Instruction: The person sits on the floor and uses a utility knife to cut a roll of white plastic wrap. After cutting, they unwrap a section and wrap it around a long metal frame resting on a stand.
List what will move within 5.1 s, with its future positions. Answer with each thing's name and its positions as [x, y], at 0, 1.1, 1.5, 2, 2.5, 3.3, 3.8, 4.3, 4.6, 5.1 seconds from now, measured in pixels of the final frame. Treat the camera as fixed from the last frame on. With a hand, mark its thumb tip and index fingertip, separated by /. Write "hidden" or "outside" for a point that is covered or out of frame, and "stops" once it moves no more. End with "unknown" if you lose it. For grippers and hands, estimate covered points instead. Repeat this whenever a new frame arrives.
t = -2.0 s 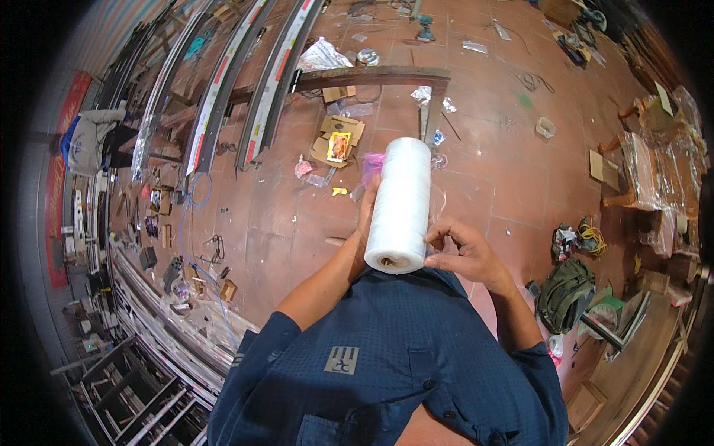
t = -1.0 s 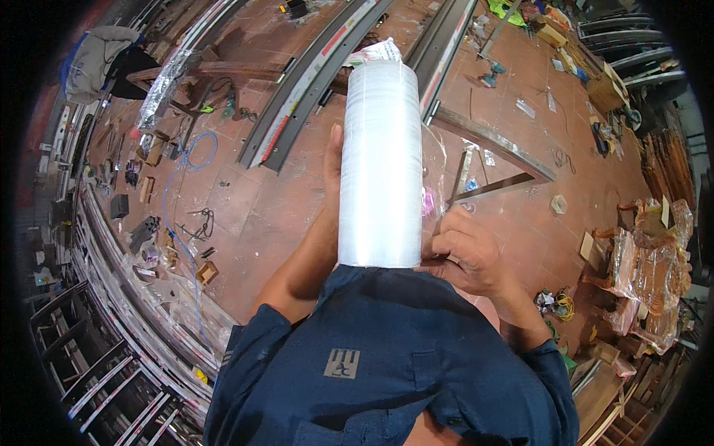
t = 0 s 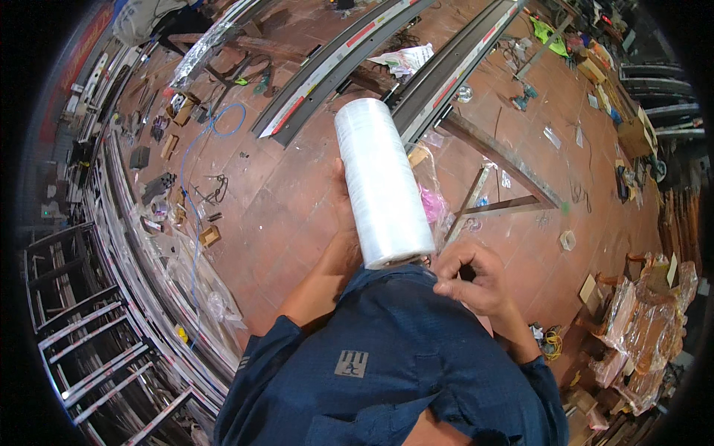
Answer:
roll of white plastic stretch wrap: [383, 183] [335, 174] [326, 145] [337, 147] [334, 152] [368, 183] [388, 202] [389, 203] [397, 196] [411, 191]
left hand: [329, 161]/[380, 153] [288, 151]/[358, 143] [286, 124]/[351, 132] [322, 123]/[341, 136] [325, 138]/[333, 146] [370, 177]/[382, 188] [371, 177]/[381, 189] [370, 154]/[362, 123] [379, 168]/[378, 122] [380, 166]/[385, 122]
right hand: [429, 290]/[439, 272] [392, 132]/[382, 137] [482, 130]/[470, 130] [425, 185]/[420, 184] [398, 170]/[398, 161] [395, 168]/[400, 160] [399, 181]/[398, 180] [409, 186]/[391, 185] [428, 180]/[398, 175] [454, 182]/[413, 165]

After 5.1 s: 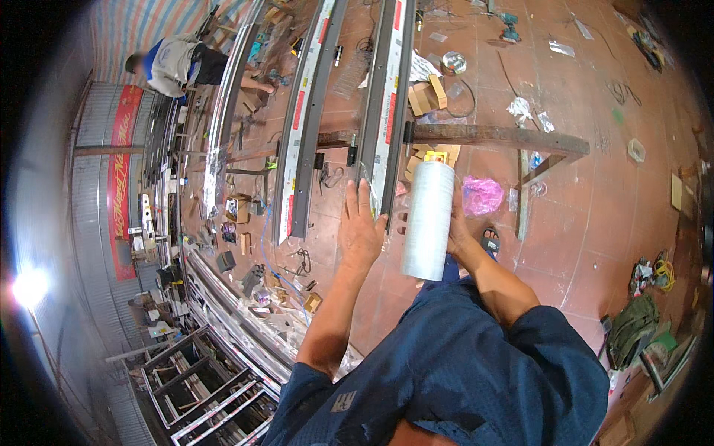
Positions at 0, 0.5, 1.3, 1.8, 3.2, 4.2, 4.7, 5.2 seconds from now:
roll of white plastic stretch wrap: [428, 220] [442, 209] [367, 182] [357, 168] [428, 193] [472, 227] [469, 204] [480, 213]
left hand: [385, 216]/[363, 179] [391, 215]/[386, 184] [337, 196]/[353, 181] [361, 201]/[348, 175] [417, 187]/[432, 188] [414, 203]/[406, 195] [437, 209]/[395, 179] [438, 203]/[399, 178]
right hand: [464, 190]/[421, 191] [475, 188]/[432, 189] [359, 225]/[395, 161] [368, 221]/[375, 165] [433, 276]/[419, 234] [464, 189]/[446, 201] [490, 196]/[466, 194] [509, 212]/[481, 199]

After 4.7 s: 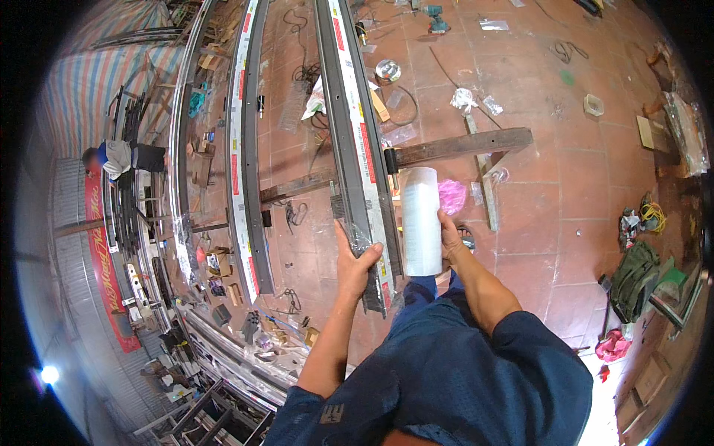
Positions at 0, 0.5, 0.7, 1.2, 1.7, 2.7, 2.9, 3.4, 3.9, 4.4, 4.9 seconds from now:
roll of white plastic stretch wrap: [422, 222] [429, 232] [434, 232] [354, 273] [370, 248] [437, 243] [438, 244] [353, 267] [350, 239] [372, 232] [412, 212]
left hand: [379, 246]/[337, 224] [379, 240]/[341, 220] [383, 237]/[343, 218] [315, 243]/[346, 214] [362, 247]/[368, 235] [372, 276]/[361, 258] [381, 277]/[358, 258] [320, 272]/[348, 246] [344, 244]/[346, 230] [375, 234]/[371, 224] [416, 212]/[403, 218]
right hand: [440, 208]/[417, 211] [456, 226]/[428, 216] [448, 237]/[437, 206] [357, 295]/[352, 240] [425, 194]/[421, 198] [466, 222]/[434, 220] [463, 236]/[437, 218] [375, 353]/[352, 294] [367, 247]/[394, 197] [367, 243]/[396, 199] [377, 247]/[400, 205]

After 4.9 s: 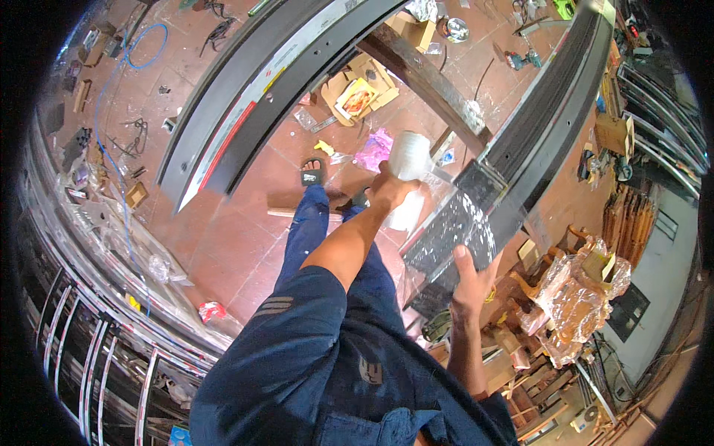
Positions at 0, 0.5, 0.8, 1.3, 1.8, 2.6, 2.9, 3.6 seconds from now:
roll of white plastic stretch wrap: [407, 176] [382, 169] [328, 203] [235, 284] [281, 318] [282, 291] [271, 288] [264, 245]
left hand: [419, 185]/[385, 167] [393, 177]/[368, 164] [340, 204]/[310, 199] [253, 277]/[237, 270] [290, 320]/[284, 326] [296, 299]/[284, 298] [294, 290]/[279, 286] [277, 258]/[260, 241]
right hand: [458, 248]/[492, 225] [473, 255]/[496, 241] [477, 260]/[496, 247] [493, 227]/[469, 205] [466, 200]/[441, 180] [451, 262]/[422, 215] [456, 219]/[412, 210] [481, 232]/[441, 202]

